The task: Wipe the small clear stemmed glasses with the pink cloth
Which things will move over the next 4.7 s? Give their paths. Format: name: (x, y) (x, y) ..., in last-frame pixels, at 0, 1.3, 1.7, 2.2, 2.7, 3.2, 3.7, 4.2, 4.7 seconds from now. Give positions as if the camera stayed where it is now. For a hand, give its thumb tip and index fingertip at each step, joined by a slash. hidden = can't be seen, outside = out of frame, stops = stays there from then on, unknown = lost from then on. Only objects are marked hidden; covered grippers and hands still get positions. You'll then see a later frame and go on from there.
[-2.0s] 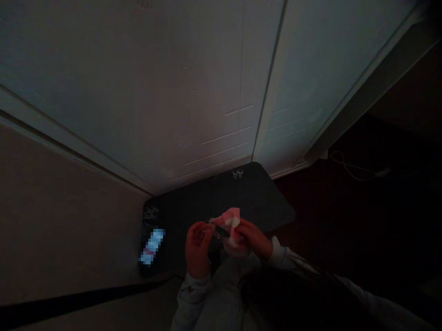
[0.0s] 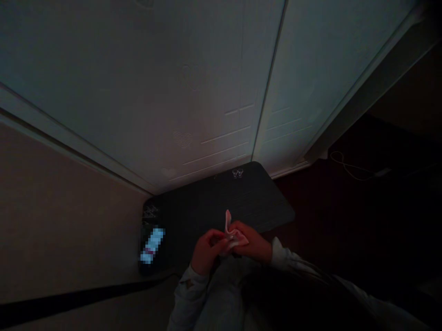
pink cloth: (234, 235) (232, 219) (235, 231) (237, 220) (234, 219) (228, 235) (233, 242) (237, 241) (238, 234)
small clear stemmed glass: (229, 236) (222, 230) (225, 231) (233, 244) (218, 227) (223, 234) (225, 234) (228, 236) (232, 234)
left hand: (227, 240)/(225, 237) (215, 233)/(212, 230) (218, 235)/(215, 232) (229, 245)/(226, 240) (211, 231)/(208, 227) (222, 238)/(219, 233) (221, 237)/(220, 231) (226, 237)/(224, 234) (231, 242)/(227, 236)
right hand: (231, 249)/(229, 237) (236, 225)/(232, 224) (237, 219)/(237, 220) (242, 213)/(243, 213) (238, 217)/(239, 217) (226, 230)/(232, 237) (227, 237)/(227, 240) (232, 227)/(233, 233) (235, 217)/(233, 229)

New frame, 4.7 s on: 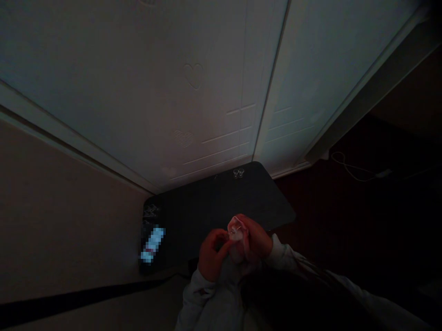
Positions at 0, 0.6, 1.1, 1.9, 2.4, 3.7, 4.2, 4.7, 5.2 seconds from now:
pink cloth: (239, 234) (236, 229) (234, 230) (234, 235) (228, 239) (233, 230) (236, 224) (228, 222) (229, 224)
small clear stemmed glass: (233, 234) (229, 228) (226, 228) (228, 221) (219, 235) (219, 227) (228, 224) (218, 231) (219, 228)
left hand: (231, 241)/(228, 236) (231, 240)/(229, 228) (232, 237)/(225, 220) (230, 242)/(228, 225) (221, 239)/(218, 231) (217, 228)/(209, 216) (230, 234)/(226, 222) (222, 233)/(221, 224) (220, 232)/(217, 221)
right hand: (236, 217)/(234, 229) (235, 214)/(227, 216) (229, 224)/(225, 223) (226, 229)/(225, 231) (220, 242)/(220, 241) (231, 229)/(221, 234) (237, 221)/(225, 214) (226, 225)/(218, 221) (225, 223)/(222, 221)

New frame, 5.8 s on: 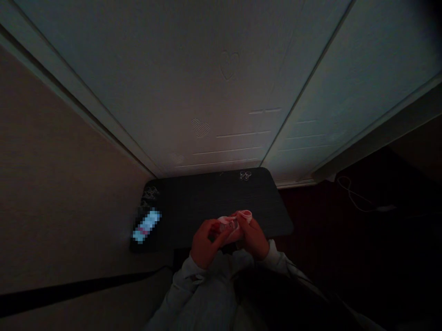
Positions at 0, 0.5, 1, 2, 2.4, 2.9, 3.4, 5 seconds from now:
pink cloth: (235, 225) (235, 221) (231, 237) (238, 242) (236, 245) (235, 241) (237, 239) hidden
small clear stemmed glass: (227, 225) (222, 225) (224, 228) (229, 235) (224, 227) (223, 233) (222, 229) hidden
left hand: (227, 232)/(222, 225) (222, 231)/(219, 223) (215, 230)/(215, 221) (235, 238)/(232, 234) (221, 225)/(222, 225) (218, 229)/(220, 228) (220, 229)/(219, 226) (226, 237)/(227, 232)
right hand: (238, 214)/(232, 218) (247, 212)/(230, 212) (249, 214)/(224, 228) (238, 216)/(236, 229) (233, 231)/(230, 226) (225, 234)/(228, 233) (242, 217)/(232, 219) unknown

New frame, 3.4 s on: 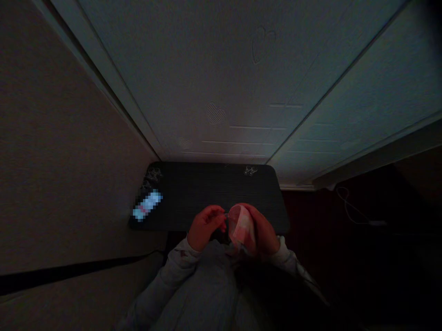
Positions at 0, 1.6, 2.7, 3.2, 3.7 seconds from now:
left hand: (226, 216)/(224, 213) (230, 225)/(230, 220) stops

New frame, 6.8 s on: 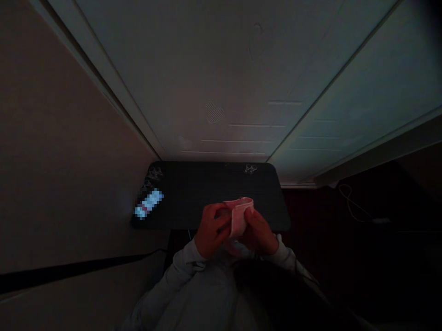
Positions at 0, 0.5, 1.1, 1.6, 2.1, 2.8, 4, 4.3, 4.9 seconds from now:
pink cloth: (238, 217) (233, 230) (233, 230) (235, 229) (237, 231) (234, 229) stops
small clear stemmed glass: hidden hidden (227, 222) (228, 220) (229, 220) (227, 217) (227, 212) (227, 213) (228, 218)
left hand: (229, 225)/(236, 216) (226, 220)/(230, 210) (236, 226)/(231, 215) (231, 225)/(226, 214) (233, 226)/(229, 213) (233, 225)/(228, 206) (227, 214)/(222, 206) (222, 212)/(220, 206) (233, 225)/(231, 215)
right hand: (245, 208)/(231, 205) (230, 224)/(229, 220) (230, 226)/(221, 219) (232, 224)/(234, 230) (231, 231)/(231, 232) (228, 226)/(225, 221) (235, 221)/(229, 212) stops

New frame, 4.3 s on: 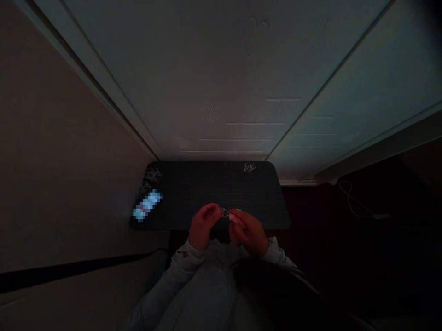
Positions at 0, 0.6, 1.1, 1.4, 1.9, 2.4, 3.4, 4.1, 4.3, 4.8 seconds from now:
pink cloth: (235, 227) (232, 227) (233, 217) (235, 218) (235, 217) (232, 220) (231, 227) (230, 231) stops
small clear stemmed glass: (225, 212) (227, 218) (225, 213) (228, 214) (228, 215) (227, 215) (226, 218) (225, 222) (225, 220) (225, 218)
left hand: (220, 212)/(218, 206) (232, 225)/(229, 214) (227, 220)/(220, 211) (228, 221)/(221, 211) (231, 224)/(227, 214) (229, 222)/(225, 213) (230, 224)/(228, 213) (231, 228)/(230, 217) (228, 225)/(227, 214) (226, 224)/(223, 213)
right hand: (234, 223)/(227, 212) (232, 221)/(225, 210) (237, 216)/(233, 199) (238, 215)/(233, 200) (237, 216)/(234, 203) (235, 218)/(228, 208) (230, 221)/(225, 214) (229, 224)/(223, 222) stops

